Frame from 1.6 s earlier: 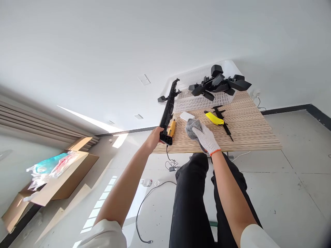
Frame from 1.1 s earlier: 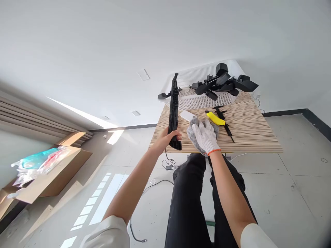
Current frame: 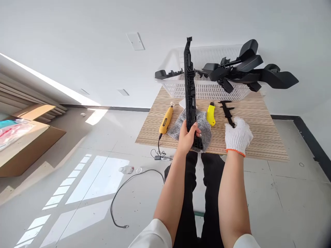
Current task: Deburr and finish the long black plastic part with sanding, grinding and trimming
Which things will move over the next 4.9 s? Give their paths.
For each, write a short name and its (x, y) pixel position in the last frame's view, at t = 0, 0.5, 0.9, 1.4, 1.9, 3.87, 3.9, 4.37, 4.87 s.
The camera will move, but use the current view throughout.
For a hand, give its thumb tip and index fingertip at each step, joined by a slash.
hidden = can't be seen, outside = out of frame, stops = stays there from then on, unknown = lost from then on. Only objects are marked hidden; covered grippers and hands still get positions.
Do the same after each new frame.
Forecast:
long black plastic part: (190, 95) (190, 97) (189, 99) (190, 118) stops
black caliper: (229, 117) (221, 115) (216, 113) (205, 112) hidden (197, 108) (197, 108) (198, 107) (202, 108)
right hand: (227, 125)/(232, 120) (218, 128)/(220, 132) (213, 126)/(214, 129) (215, 125)/(212, 116) unknown

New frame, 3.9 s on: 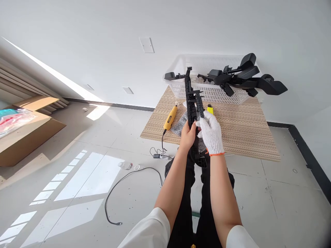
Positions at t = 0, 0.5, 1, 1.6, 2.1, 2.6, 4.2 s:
long black plastic part: (192, 114) (191, 115) (192, 115) (192, 114) (194, 111) (192, 112) (198, 109)
black caliper: (200, 108) (201, 107) (204, 109) (210, 109) (207, 142) (206, 144) (209, 138)
left hand: (196, 121)/(197, 123) (197, 118)/(195, 124) (197, 119)/(195, 125) (192, 123)/(197, 121) (191, 119)/(199, 120) (191, 118)/(197, 119) (202, 126)/(203, 122)
right hand: (201, 119)/(201, 112) (201, 117)/(201, 112) (203, 123)/(203, 113) (208, 125)/(224, 110) (204, 160)/(214, 142) (204, 160)/(210, 147) (206, 152)/(210, 145)

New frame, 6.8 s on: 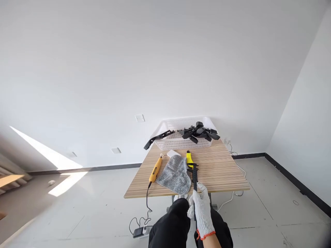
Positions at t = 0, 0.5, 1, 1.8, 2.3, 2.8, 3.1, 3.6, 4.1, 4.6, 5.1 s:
long black plastic part: (198, 127) (198, 127) (193, 124) (175, 112) (179, 214) (183, 178) (178, 183) (173, 207) (188, 202) (185, 206) (183, 209)
black caliper: (195, 179) (195, 175) (195, 174) (203, 172) (179, 191) (182, 188) (179, 188) (194, 178) (198, 137) (197, 139) (197, 140)
right hand: (191, 184)/(195, 180) (192, 182)/(196, 178) (192, 182)/(195, 178) (200, 182)/(202, 177) (172, 211)/(173, 203) (175, 202)/(176, 191) (174, 205)/(174, 208) (198, 177)/(192, 189) (208, 134)/(213, 140) (206, 135)/(210, 140) (202, 135)/(210, 144)

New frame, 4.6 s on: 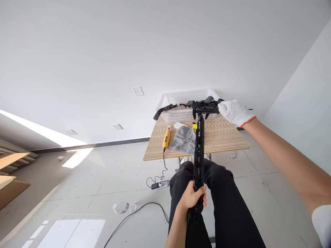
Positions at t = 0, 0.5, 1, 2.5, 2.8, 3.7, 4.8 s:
black caliper: (209, 110) (209, 111) (210, 110) (208, 127) (207, 130) (207, 130) (207, 135)
right hand: (220, 104)/(222, 111) (216, 105)/(222, 114) (216, 105)/(222, 114) (218, 124)/(220, 130) (218, 127)/(218, 131) (219, 125)/(218, 128) (216, 132)/(214, 133)

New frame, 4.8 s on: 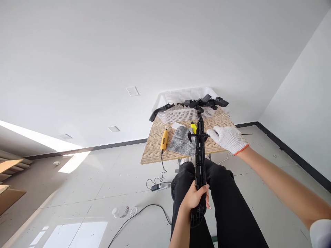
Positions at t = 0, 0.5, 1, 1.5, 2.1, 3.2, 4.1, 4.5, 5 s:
long black plastic part: (200, 169) (195, 167) (193, 161) (194, 161) (194, 158) (195, 157) (193, 159) stops
black caliper: (204, 136) (197, 137) (198, 137) (199, 142) (201, 143) (203, 140) (200, 142) stops
left hand: (211, 184)/(208, 197) (206, 182)/(205, 193) (204, 182)/(204, 193) (204, 179)/(204, 190) (204, 179)/(204, 189) (206, 179)/(206, 190) (204, 183)/(203, 194) stops
right hand: (213, 132)/(212, 133) (208, 133)/(207, 136) (206, 141)/(205, 140) (206, 145)/(209, 142) (212, 144)/(212, 144) (211, 141)/(218, 141) (207, 142)/(214, 144) (211, 142)/(216, 144) (210, 142)/(215, 143)

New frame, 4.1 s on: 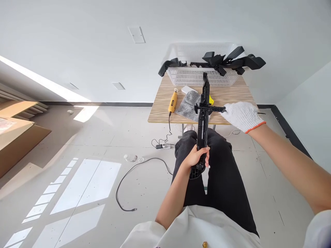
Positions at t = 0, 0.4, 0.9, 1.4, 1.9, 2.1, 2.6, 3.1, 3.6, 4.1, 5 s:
black caliper: (214, 109) (215, 110) (213, 109) (215, 110) (215, 110) (216, 111) (215, 111) (211, 120) (212, 129) (211, 129) (204, 123)
right hand: (223, 110)/(229, 114) (227, 111)/(231, 115) (226, 110)/(230, 114) (222, 112)/(230, 115) (226, 113)/(230, 116) (224, 113)/(230, 116) (218, 114)/(229, 118) (220, 122)/(227, 125) (223, 130)/(228, 133) (223, 129)/(227, 132) (203, 135)/(212, 140)

